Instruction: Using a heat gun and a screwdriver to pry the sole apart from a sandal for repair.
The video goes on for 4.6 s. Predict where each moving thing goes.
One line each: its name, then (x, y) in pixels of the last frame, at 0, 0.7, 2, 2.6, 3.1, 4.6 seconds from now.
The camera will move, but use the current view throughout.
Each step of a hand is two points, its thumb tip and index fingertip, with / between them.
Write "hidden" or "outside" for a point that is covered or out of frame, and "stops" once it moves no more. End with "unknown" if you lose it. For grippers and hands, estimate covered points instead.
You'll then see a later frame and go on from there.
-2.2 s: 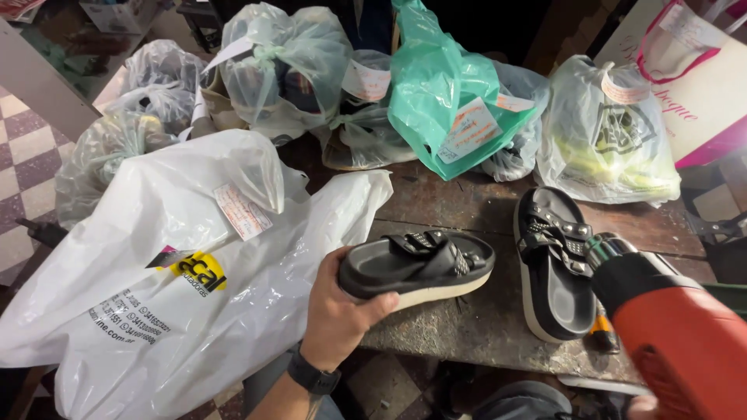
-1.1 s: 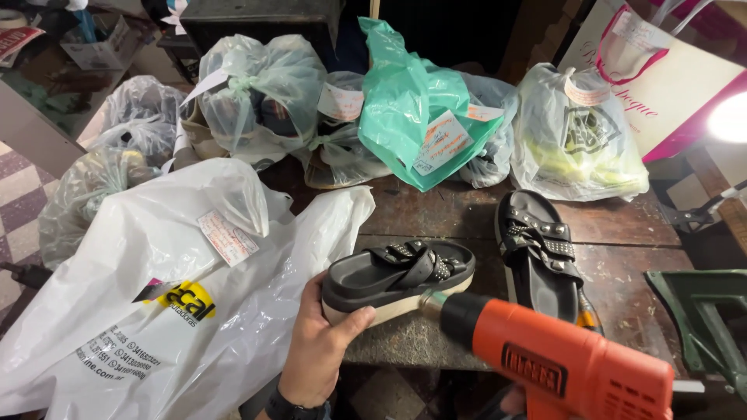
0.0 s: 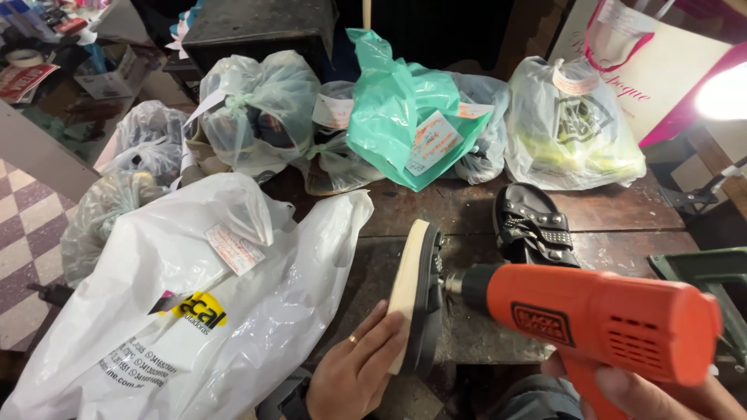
black studded sandal: (418, 297) (385, 313) (372, 282) (373, 294) (403, 312) (375, 289)
orange heat gun: (589, 321) (542, 243) (607, 283) (627, 280) (639, 264) (618, 271)
left hand: (392, 360)/(405, 333) (338, 372)/(360, 351) (325, 345)/(314, 304) (333, 370)/(299, 300) (347, 365)/(348, 357) (333, 362)/(313, 303)
right hand: (611, 382)/(607, 294) (552, 252)/(513, 280) (630, 312)/(564, 312) (656, 302)/(583, 315) (679, 294)/(596, 272) (651, 295)/(570, 306)

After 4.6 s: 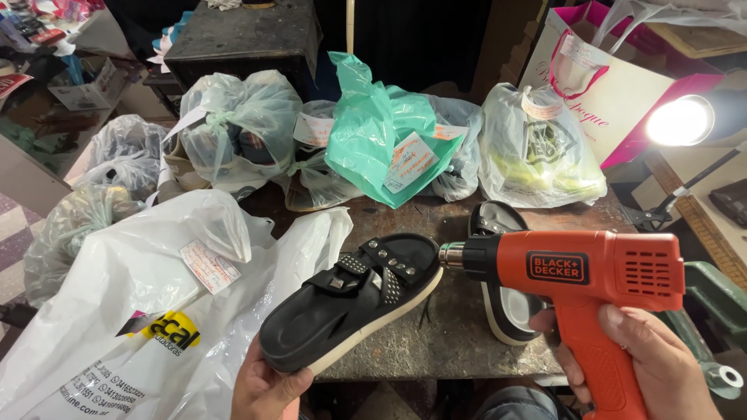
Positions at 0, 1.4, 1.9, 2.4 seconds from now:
black studded sandal: (353, 301) (381, 296) (367, 300) (365, 304)
orange heat gun: (578, 280) hidden (554, 329) (559, 297)
left hand: (309, 375)/(289, 316) (345, 347)/(296, 294) (327, 340)/(295, 302) (327, 338)/(303, 301)

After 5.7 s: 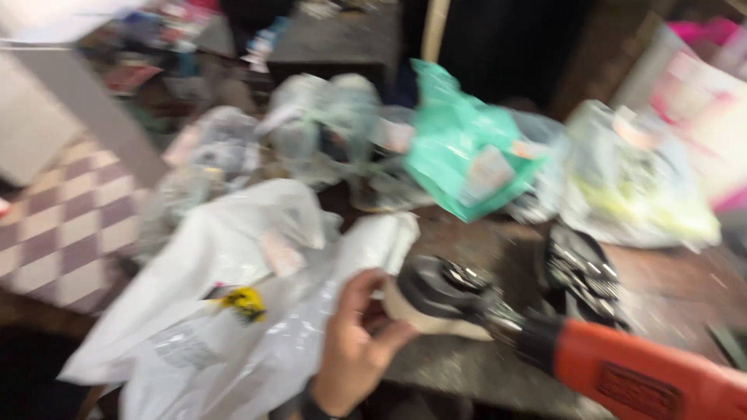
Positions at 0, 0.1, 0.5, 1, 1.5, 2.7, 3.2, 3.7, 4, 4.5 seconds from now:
black studded sandal: (441, 296) (442, 296) (448, 297) (457, 291) (490, 320) (428, 311) (449, 293) (443, 318) (455, 321) (442, 315)
orange heat gun: hidden (644, 380) (664, 381) (658, 335) (732, 384) (645, 387) (583, 403) (611, 335) (626, 315) (646, 338)
left hand: (413, 326)/(378, 275) (406, 328)/(373, 276) (397, 316)/(377, 272) (413, 298)/(399, 250) (442, 339)/(464, 291) (377, 343)/(359, 296) (411, 329)/(369, 287) (426, 354)/(380, 279) (412, 362)/(382, 282) (386, 357)/(363, 286)

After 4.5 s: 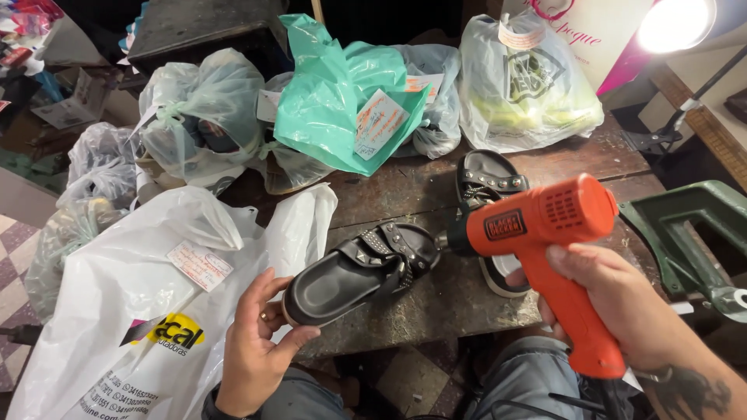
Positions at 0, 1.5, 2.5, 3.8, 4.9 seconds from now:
black studded sandal: (362, 273) (364, 279) (368, 275) (372, 266) (404, 268)
orange heat gun: (539, 236) (524, 232) (526, 317) (562, 293) (598, 146)
left hand: (316, 332)/(272, 271) (325, 336)/(290, 289) (333, 341)/(264, 282) (349, 325)/(292, 261) (433, 302)/(389, 223)
right hand: (552, 253)/(516, 273) (530, 251)/(502, 267) (562, 328)/(514, 337) (598, 320)/(532, 302) (590, 199)/(642, 135)

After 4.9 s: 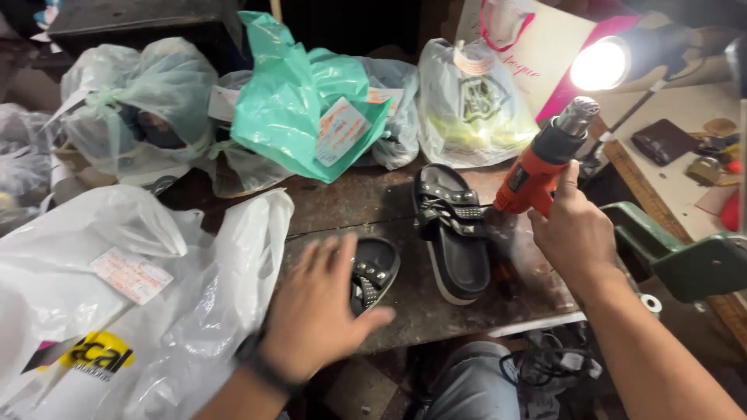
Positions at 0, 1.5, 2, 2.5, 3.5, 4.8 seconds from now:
black studded sandal: (364, 280) (357, 345) (353, 351) (344, 347) (357, 352) (366, 295)
screwdriver with yellow and black handle: hidden (391, 348) (396, 356) (377, 365) (388, 331) (388, 299)
left hand: (392, 314)/(350, 234) (360, 310)/(331, 251) (339, 283)/(341, 265) (331, 284)/(336, 272) (337, 268)/(347, 261) (378, 275)/(336, 237)
right hand: (533, 216)/(576, 161) (438, 389)/(413, 352) (446, 407)/(416, 360) (394, 411)/(381, 371) (412, 371)/(394, 329) (399, 300)/(389, 289)

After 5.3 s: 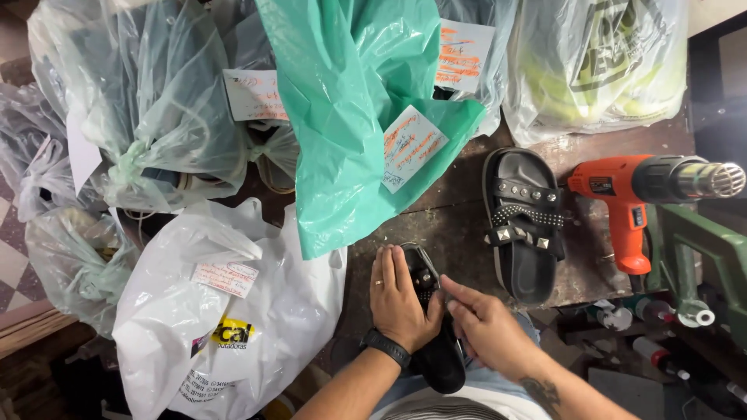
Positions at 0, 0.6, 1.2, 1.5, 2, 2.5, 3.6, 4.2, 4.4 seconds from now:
black studded sandal: (428, 315) (427, 321) (429, 290) (424, 289) (424, 285) (423, 284) (413, 282) (406, 279) (405, 288)
screwdriver with yellow and black handle: (451, 306) (465, 315) (484, 305) (475, 287) (473, 305) (472, 289) (469, 285) (476, 294) (483, 337)
left hand: (438, 290)/(396, 248) (446, 308)/(431, 249) (458, 283)/(451, 246) (452, 282)/(452, 251) (456, 281)/(453, 250) (460, 283)/(451, 249) (441, 294)/(454, 262) (432, 303)/(459, 278) (434, 305)/(459, 279)
right hand: (458, 305)/(444, 278) (470, 342)/(467, 311) (496, 338)/(484, 303) (478, 323)/(475, 287) (479, 337)/(474, 305) (474, 324)/(472, 291) (477, 316)/(470, 286) (488, 340)/(483, 301) (489, 329)/(477, 300)

